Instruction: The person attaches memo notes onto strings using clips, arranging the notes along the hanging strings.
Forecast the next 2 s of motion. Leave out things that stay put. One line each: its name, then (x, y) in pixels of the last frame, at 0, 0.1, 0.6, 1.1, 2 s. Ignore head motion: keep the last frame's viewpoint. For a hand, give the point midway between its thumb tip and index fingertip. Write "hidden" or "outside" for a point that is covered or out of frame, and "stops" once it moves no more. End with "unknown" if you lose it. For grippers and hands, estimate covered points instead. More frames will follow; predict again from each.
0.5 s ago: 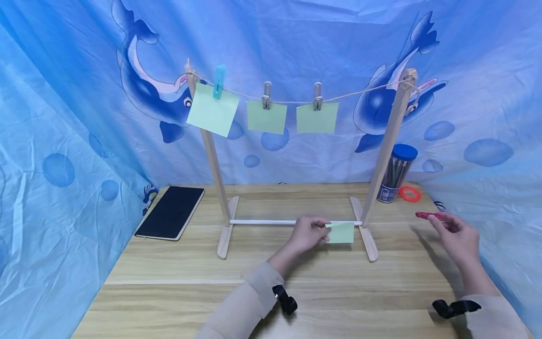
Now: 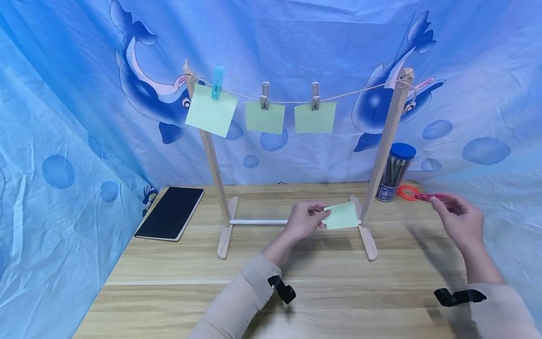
light green memo note: (340, 216) (341, 212) (344, 197) (346, 188) (354, 165)
red plastic clothespin: (428, 198) (427, 195) (426, 172) (430, 149) (451, 89)
left hand: (327, 211) (328, 208) (329, 190) (328, 179) (336, 154)
right hand: (432, 200) (432, 196) (432, 172) (439, 147) (469, 82)

